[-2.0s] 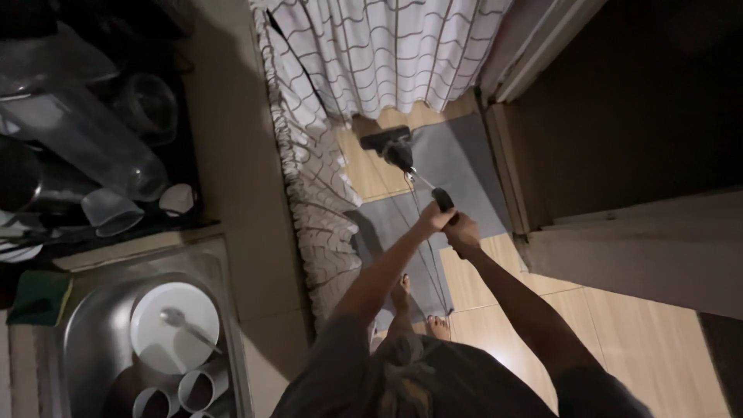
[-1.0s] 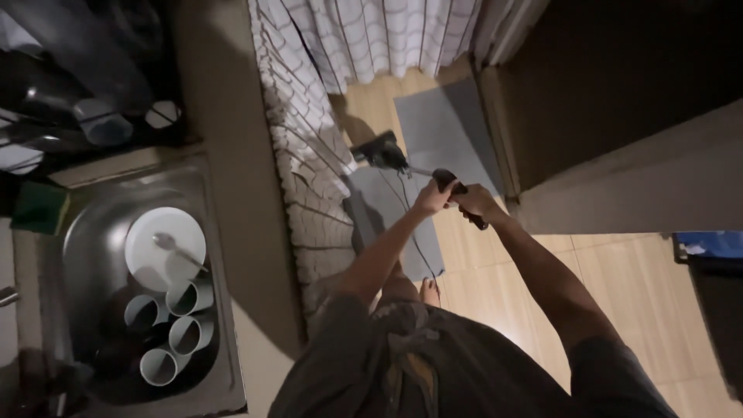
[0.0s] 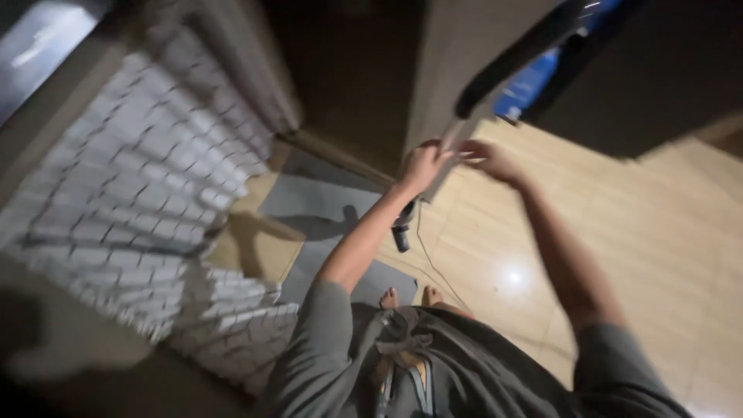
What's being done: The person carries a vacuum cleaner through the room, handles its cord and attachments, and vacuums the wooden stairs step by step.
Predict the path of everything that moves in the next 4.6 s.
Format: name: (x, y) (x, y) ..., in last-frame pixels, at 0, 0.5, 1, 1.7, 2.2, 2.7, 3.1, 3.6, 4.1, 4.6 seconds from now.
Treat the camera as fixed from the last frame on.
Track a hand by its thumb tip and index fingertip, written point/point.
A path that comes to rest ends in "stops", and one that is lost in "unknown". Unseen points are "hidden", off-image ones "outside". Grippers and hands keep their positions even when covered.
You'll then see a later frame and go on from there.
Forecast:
black stick vacuum cleaner: (409, 207) (601, 219) outside outside outside outside outside outside outside outside
left hand: (449, 153)/(442, 147) (628, 188)/(634, 171) (697, 264)/(719, 255) outside outside outside outside outside outside outside
right hand: (462, 163)/(455, 145) (685, 168)/(669, 186) outside outside outside outside outside outside outside outside

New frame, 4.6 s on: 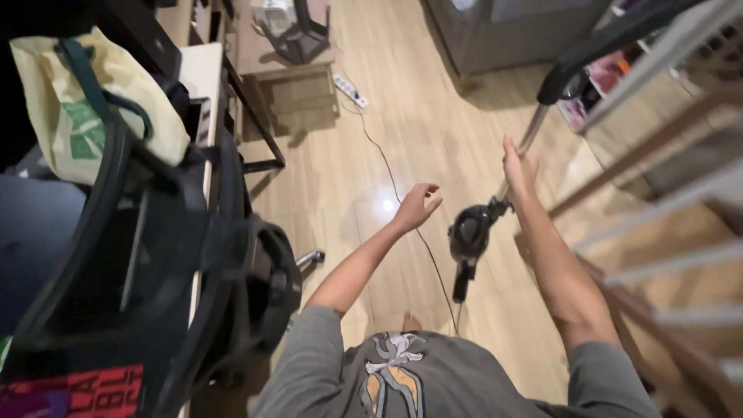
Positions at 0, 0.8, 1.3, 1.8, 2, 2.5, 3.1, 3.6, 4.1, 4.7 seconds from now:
black stick vacuum cleaner: (474, 230) (448, 28) outside outside outside outside outside outside outside outside
left hand: (441, 199)/(437, 187) (424, 9)/(423, 9) outside outside outside outside outside outside outside outside
right hand: (508, 137)/(507, 155) outside outside outside outside outside outside outside outside outside

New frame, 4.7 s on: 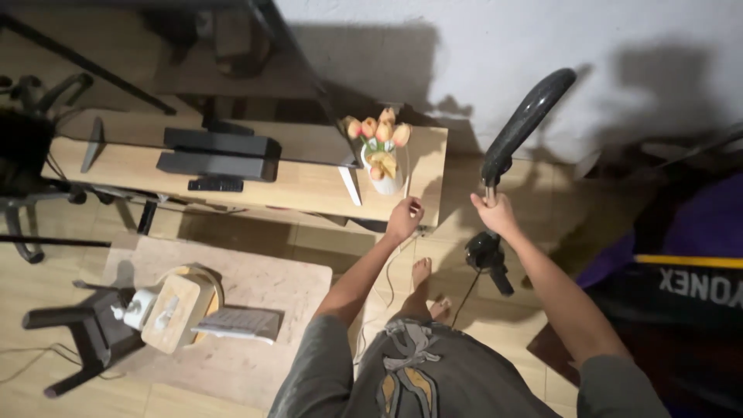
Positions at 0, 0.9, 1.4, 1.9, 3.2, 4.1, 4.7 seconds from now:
black stick vacuum cleaner: (485, 247) (486, 204) (491, 213) (479, 232) (397, 417) outside outside
white extension cord: (407, 186) (407, 186) (404, 207) (405, 195) (360, 306) (397, 252) (397, 252)
left hand: (422, 214)/(418, 208) (437, 186)/(423, 166) (413, 209)/(405, 206) (414, 214)/(410, 216) (359, 415)/(356, 408) outside outside
right hand: (471, 198)/(486, 215) (480, 169)/(488, 182) (476, 179)/(489, 190) (458, 197)/(475, 206) (351, 394)/(378, 386) outside outside

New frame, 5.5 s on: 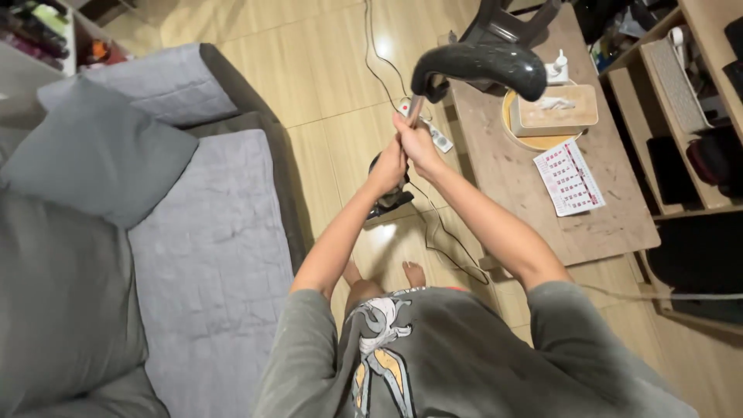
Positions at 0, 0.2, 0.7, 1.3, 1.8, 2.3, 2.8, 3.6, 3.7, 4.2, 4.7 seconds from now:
black stick vacuum cleaner: (392, 180) (378, 154) (330, 81) (381, 41) (372, 100) (367, 84) (354, 52) outside (329, 3) (336, 34) outside
black power cord: (447, 238) (447, 238) (388, 168) (431, 181) (430, 225) (421, 264) (426, 123) (443, 167) (414, 181) (483, 59) outside
left hand: (405, 146)/(406, 125) (381, 125)/(388, 109) (376, 26)/(376, 27) outside/(446, 2) (425, 109)/(428, 106) (423, 70)/(431, 66) (377, 83)/(403, 80) outside outside/(384, 2) (365, 40)/(376, 48) outside
right hand: (396, 114)/(397, 130) (367, 90)/(373, 96) (372, 142)/(382, 130) (420, 185)/(420, 188) (425, 214)/(405, 209) (404, 267)/(406, 270) (403, 74)/(411, 71) (399, 184)/(401, 188) (388, 187)/(389, 194) outside unknown

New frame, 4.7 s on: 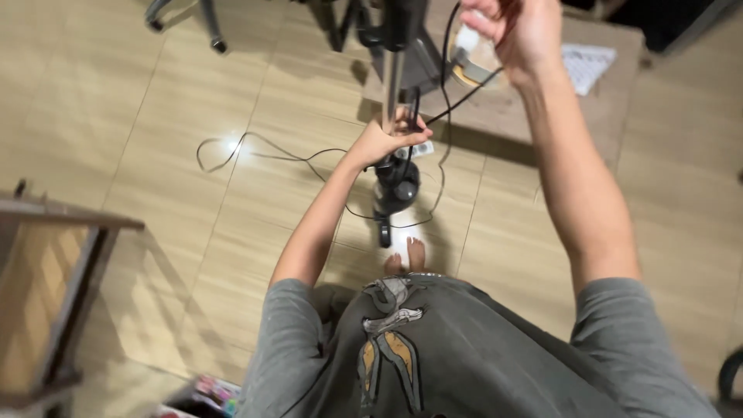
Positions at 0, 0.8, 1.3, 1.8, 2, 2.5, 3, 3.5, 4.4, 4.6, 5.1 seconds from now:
black stick vacuum cleaner: (396, 180) (249, 126) (184, 81) (194, 63) (212, 61) (209, 3) (182, 14) (212, 48) (244, 170) (239, 191) (221, 195)
black power cord: (397, 55) (195, 18) (176, 0) outside outside outside outside (263, 16) (301, 174) (296, 198) (302, 224)
left hand: (422, 134)/(423, 124) (222, 59)/(218, 61) (173, 22)/(179, 50) (194, 7)/(205, 27) outside/(215, 14) outside outside (230, 13)/(228, 33) (273, 159)/(260, 159) (272, 187)/(261, 185) (257, 205)/(255, 200)

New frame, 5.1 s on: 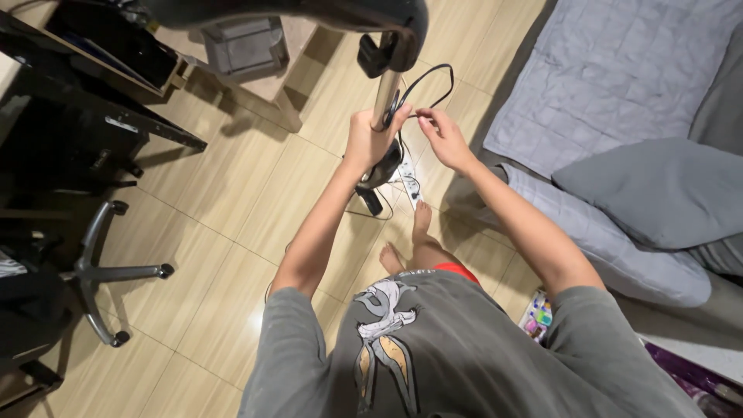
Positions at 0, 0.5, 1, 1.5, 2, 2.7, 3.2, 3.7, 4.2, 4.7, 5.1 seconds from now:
black stick vacuum cleaner: (381, 160) (371, 175) (357, 176) (358, 191) (373, 217) (413, 178) (385, 71) outside outside outside outside
black power cord: (426, 93) (412, 103) (396, 106) (397, 131) (409, 160) (456, 93) outside outside outside outside outside
left hand: (407, 107)/(396, 123) (391, 117)/(379, 138) (377, 117)/(363, 139) (380, 139)/(374, 153) (393, 162)/(382, 175) (435, 98)/(418, 115) outside outside outside outside outside
right hand: (421, 121)/(418, 113) (414, 123)/(409, 122) (411, 121)/(406, 124) (410, 140)/(405, 145) (412, 157)/(412, 161) (471, 89)/(466, 94) outside outside outside outside outside

